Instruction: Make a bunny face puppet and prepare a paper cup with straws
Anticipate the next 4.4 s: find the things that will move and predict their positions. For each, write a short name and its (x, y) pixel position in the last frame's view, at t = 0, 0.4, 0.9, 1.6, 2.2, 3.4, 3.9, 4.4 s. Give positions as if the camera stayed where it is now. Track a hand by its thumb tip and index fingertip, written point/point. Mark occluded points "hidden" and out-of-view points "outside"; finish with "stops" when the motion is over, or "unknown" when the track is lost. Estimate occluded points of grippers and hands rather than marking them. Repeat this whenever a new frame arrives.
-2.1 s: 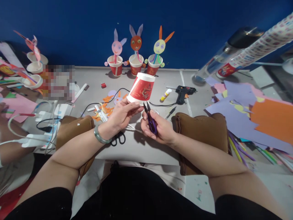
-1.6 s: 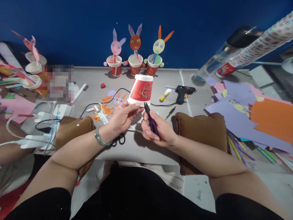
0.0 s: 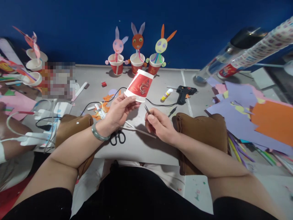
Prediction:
red and white paper cup: (140, 86) (143, 90) (144, 90) (142, 89) (143, 90) (145, 94) stops
purple-handled pliers: (148, 112) (152, 108) (153, 107) (154, 107) (153, 107) (152, 108) stops
left hand: (138, 97)/(136, 96) (139, 99)/(136, 97) (142, 100)/(137, 99) (141, 101)/(136, 103) (142, 101)/(139, 100) (142, 103)/(138, 103) stops
right hand: (148, 112)/(148, 120) (148, 110)/(150, 109) (148, 109)/(149, 108) (149, 108)/(152, 107) (149, 109)/(151, 109) (149, 110)/(153, 110) stops

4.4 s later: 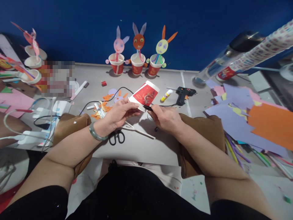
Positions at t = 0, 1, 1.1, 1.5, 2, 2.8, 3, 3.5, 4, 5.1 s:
red and white paper cup: (145, 96) (145, 99) (145, 100) (146, 106) (145, 105) (143, 102) (144, 99) (147, 99) stops
purple-handled pliers: (150, 109) (164, 104) (170, 102) (162, 102) (158, 102) (152, 110) (151, 113) (149, 119) stops
left hand: (141, 104)/(137, 104) (139, 104)/(136, 103) (138, 103)/(135, 103) (140, 104)/(138, 105) (141, 101)/(139, 106) (137, 103)/(136, 104) (140, 105)/(135, 104) (142, 106)/(136, 108) (146, 106)/(137, 110) (146, 107)/(138, 111)
right hand: (148, 112)/(151, 112) (156, 106)/(158, 105) (159, 103)/(161, 102) (146, 109)/(157, 102) (148, 104)/(154, 106) unknown

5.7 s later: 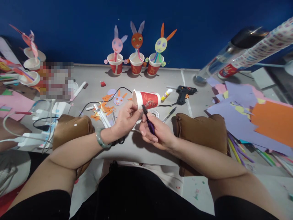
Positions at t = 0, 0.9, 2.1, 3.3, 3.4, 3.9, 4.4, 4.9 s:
red and white paper cup: (146, 100) (142, 107) (139, 102) (142, 110) (142, 110) (142, 112) (139, 117) (138, 120)
purple-handled pliers: (149, 121) (156, 106) (151, 107) (151, 107) (151, 107) (151, 107) (152, 109) (151, 111)
left hand: (146, 108)/(138, 112) (140, 100)/(135, 103) (140, 106)/(137, 108) (140, 106)/(138, 107) (140, 106)/(138, 107) (140, 104)/(137, 106) (138, 103)/(135, 107) (141, 105)/(136, 110)
right hand: (145, 112)/(144, 119) (151, 108)/(153, 108) (148, 110)/(149, 112) (149, 111)/(152, 111) (150, 111)/(152, 111) (150, 111)/(153, 112) (150, 113)/(153, 112) (149, 115)/(152, 114)

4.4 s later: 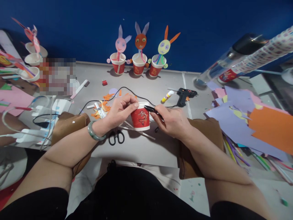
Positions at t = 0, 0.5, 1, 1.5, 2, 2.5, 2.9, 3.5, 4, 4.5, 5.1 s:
red and white paper cup: (141, 117) (140, 120) (140, 120) (139, 121) (139, 122) (138, 124) (138, 125) (138, 125) (141, 121) (144, 105) (146, 104)
purple-handled pliers: (153, 110) (152, 112) (152, 112) (152, 114) (152, 114) (152, 116) (151, 115) (150, 116) (151, 112) (152, 107) (150, 109)
left hand: (140, 104)/(137, 107) (143, 106)/(138, 110) (143, 106)/(138, 111) (143, 107)/(137, 111) (142, 108)/(137, 111) (143, 110)/(138, 113) (143, 110)/(138, 113) (141, 110)/(137, 112) (142, 107)/(136, 110) (141, 101)/(137, 103) (146, 106)/(141, 108)

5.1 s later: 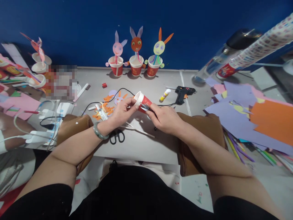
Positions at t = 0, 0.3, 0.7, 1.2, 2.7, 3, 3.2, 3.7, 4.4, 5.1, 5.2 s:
red and white paper cup: (144, 103) (145, 105) (147, 104) (147, 103) (142, 111) (141, 110) (141, 108) (143, 103) (143, 105) (143, 107) (143, 107)
purple-handled pliers: (148, 108) (148, 109) (147, 110) (147, 110) (162, 100) (160, 100) (152, 108) (150, 107) stops
left hand: (143, 105)/(139, 107) (143, 107)/(140, 108) (144, 108)/(139, 109) (143, 107)/(139, 110) (138, 104)/(137, 107) (139, 103)/(136, 107) (137, 102)/(137, 107) (141, 104)/(137, 107) (140, 105)/(137, 108) stops
right hand: (146, 111)/(149, 111) (147, 112)/(148, 112) (146, 113)/(147, 115) (146, 112)/(147, 116) (151, 101)/(158, 103) (158, 101)/(156, 108) (146, 109)/(150, 111) (146, 110)/(149, 107) (147, 110)/(151, 109) stops

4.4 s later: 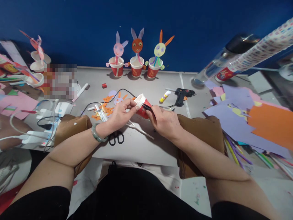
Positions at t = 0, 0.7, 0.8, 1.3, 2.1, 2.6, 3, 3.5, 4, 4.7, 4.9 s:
red and white paper cup: (143, 106) (144, 108) (144, 108) (143, 109) (144, 111) (143, 113) (140, 118) (138, 121) (137, 125) (136, 127) (136, 127)
purple-handled pliers: (149, 109) (149, 110) (149, 110) (148, 109) (149, 110) (151, 109) (151, 111) (150, 112) (148, 115) (147, 118) (147, 118)
left hand: (141, 107)/(137, 109) (141, 107)/(138, 110) (141, 107)/(138, 110) (142, 107)/(138, 110) (142, 107)/(138, 110) (139, 104)/(135, 109) (138, 104)/(134, 110) (138, 107)/(134, 113) (140, 108)/(135, 114) stops
right hand: (147, 111)/(151, 110) (148, 113)/(150, 113) (148, 112)/(151, 113) (148, 113)/(152, 114) (148, 113)/(153, 114) (149, 112)/(153, 112) (148, 114)/(151, 112) (148, 115)/(151, 114) (147, 117)/(151, 117) (147, 119)/(152, 120) (147, 119)/(152, 120)

